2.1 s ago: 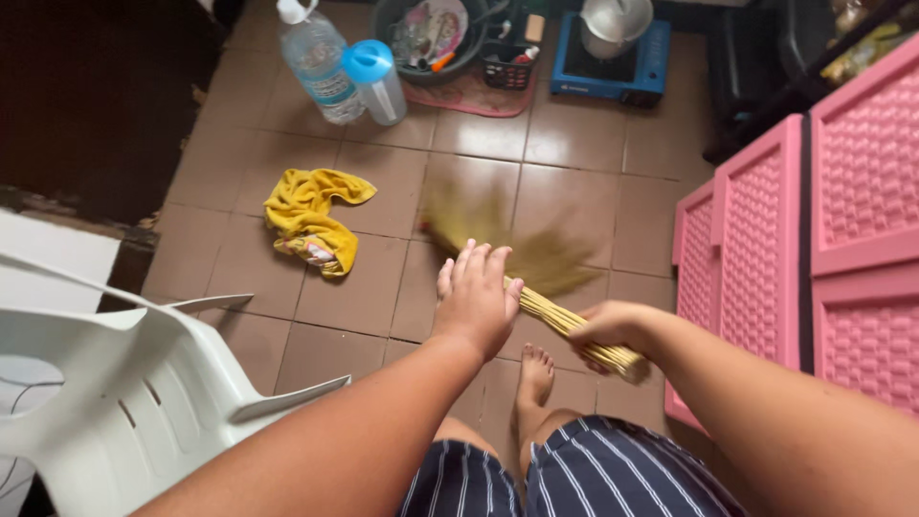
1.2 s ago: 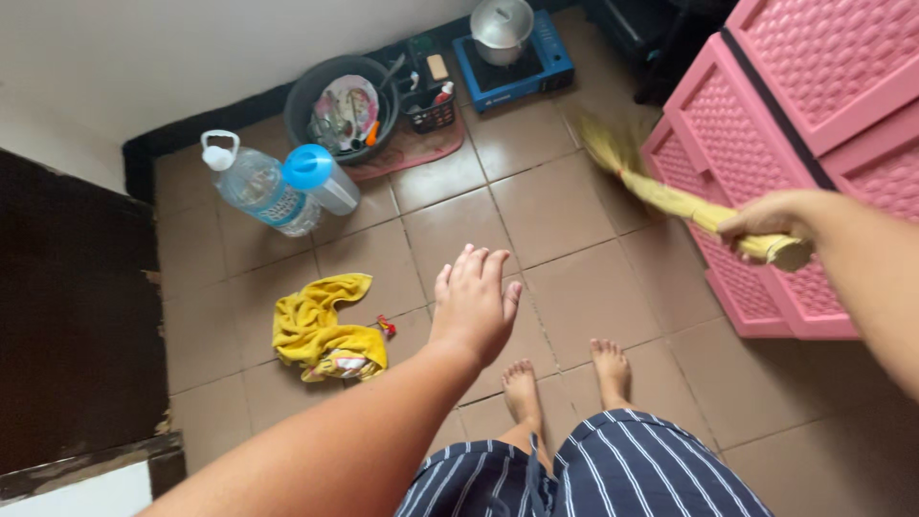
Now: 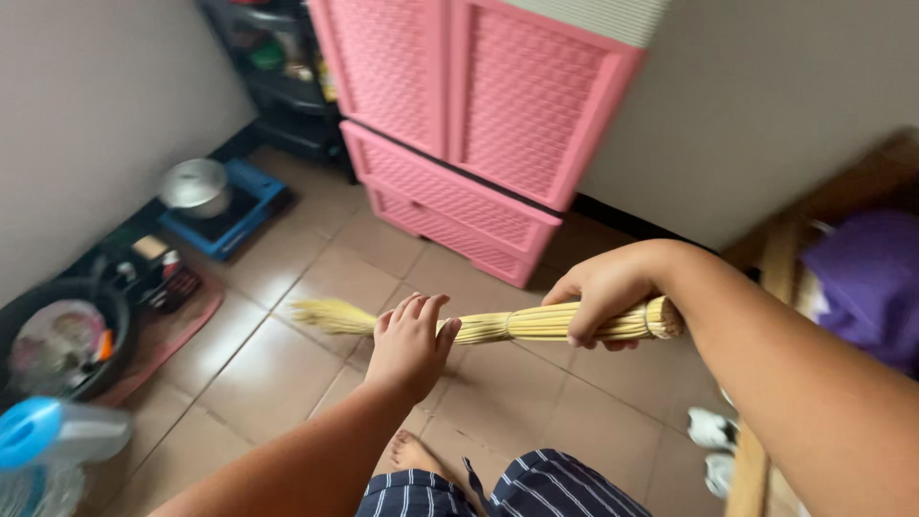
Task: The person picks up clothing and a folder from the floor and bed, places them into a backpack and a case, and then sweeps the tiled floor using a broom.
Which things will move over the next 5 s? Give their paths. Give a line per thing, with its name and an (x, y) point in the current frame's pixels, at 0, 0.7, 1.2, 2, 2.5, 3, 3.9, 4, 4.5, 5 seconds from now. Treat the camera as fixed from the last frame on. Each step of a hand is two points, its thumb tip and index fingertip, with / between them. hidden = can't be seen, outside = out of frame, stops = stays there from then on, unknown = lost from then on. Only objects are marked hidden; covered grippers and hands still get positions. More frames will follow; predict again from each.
straw broom: (481, 327) (749, 262) (678, 195) (711, 211) (696, 230) (701, 212) (660, 259) (663, 229) (635, 235) (490, 342)
left hand: (455, 320)/(443, 298) (691, 276)/(684, 253) (647, 159)/(655, 147) (654, 162)/(681, 143) (676, 161)/(698, 137) (687, 160)/(709, 140) (662, 185)/(691, 177) (673, 178)/(702, 170) (658, 196)/(686, 193) (578, 272)/(611, 286)
right hand: (582, 348)/(546, 339) (805, 332)/(794, 301) (682, 249)/(686, 246) (695, 259)/(717, 256) (684, 295)/(700, 290) (684, 252)/(701, 255) (629, 307)/(652, 299) (621, 277)/(646, 275) (584, 277)/(599, 278) (367, 362)/(425, 385)

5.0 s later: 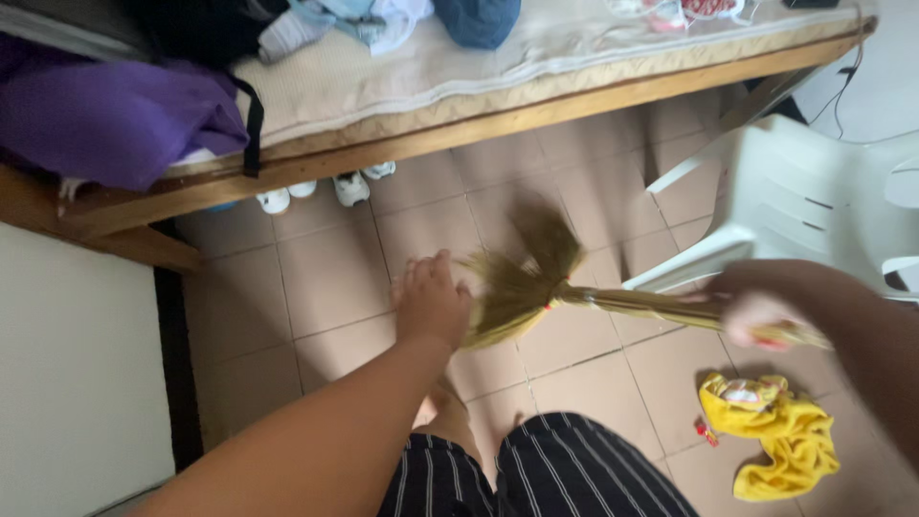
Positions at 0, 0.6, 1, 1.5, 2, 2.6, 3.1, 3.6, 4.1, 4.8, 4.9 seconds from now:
straw broom: (589, 297) (604, 321) (628, 337) (193, 466) (250, 322) (266, 392) (470, 222) (600, 342) (580, 345) (816, 416) (829, 433)
left hand: (463, 284)/(443, 252) (508, 319)/(483, 288) (484, 350)/(456, 319) (326, 357)/(295, 338) (215, 340)/(177, 328) (293, 298)/(271, 273) (410, 281)/(395, 249) (527, 285)/(523, 249) (577, 300)/(573, 264) (610, 340)/(611, 307) (613, 350)/(613, 317)
right hand: (758, 340)/(680, 303) (727, 432)/(709, 398) (743, 431)/(687, 416) (408, 440)/(382, 454) (334, 306)/(344, 317) (335, 389)/(347, 393) (537, 221)/(528, 233) (654, 392)/(633, 400) (626, 378)/(606, 383) outside/(801, 485) outside/(789, 511)

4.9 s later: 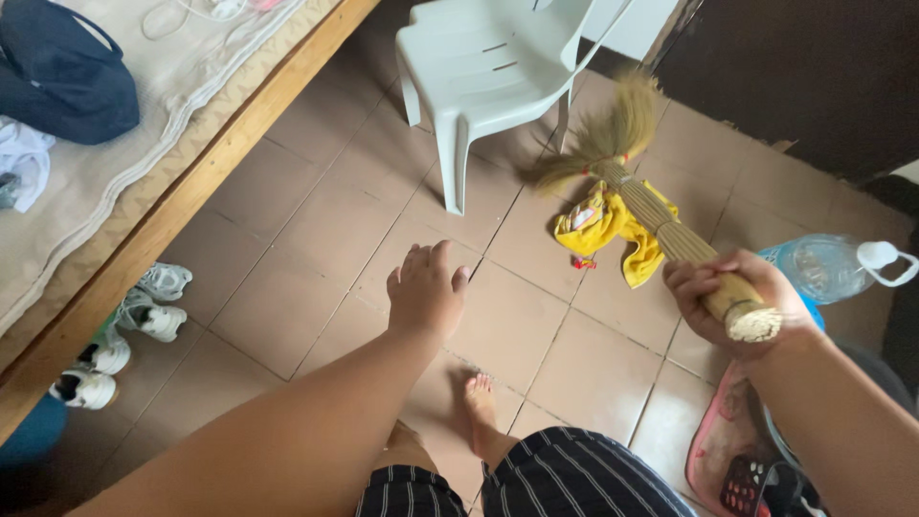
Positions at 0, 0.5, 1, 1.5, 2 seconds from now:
straw broom: (639, 198) (487, 305) (193, 282) (197, 240) (126, 225)
left hand: (462, 270)/(445, 243) (404, 311)/(377, 285) (234, 400)/(188, 400) (129, 456)/(60, 479) (30, 465)/outside
right hand: (695, 272)/(668, 275) (618, 354)/(589, 368) (309, 303)/(299, 299) (310, 270)/(317, 253) (114, 338)/(80, 332)

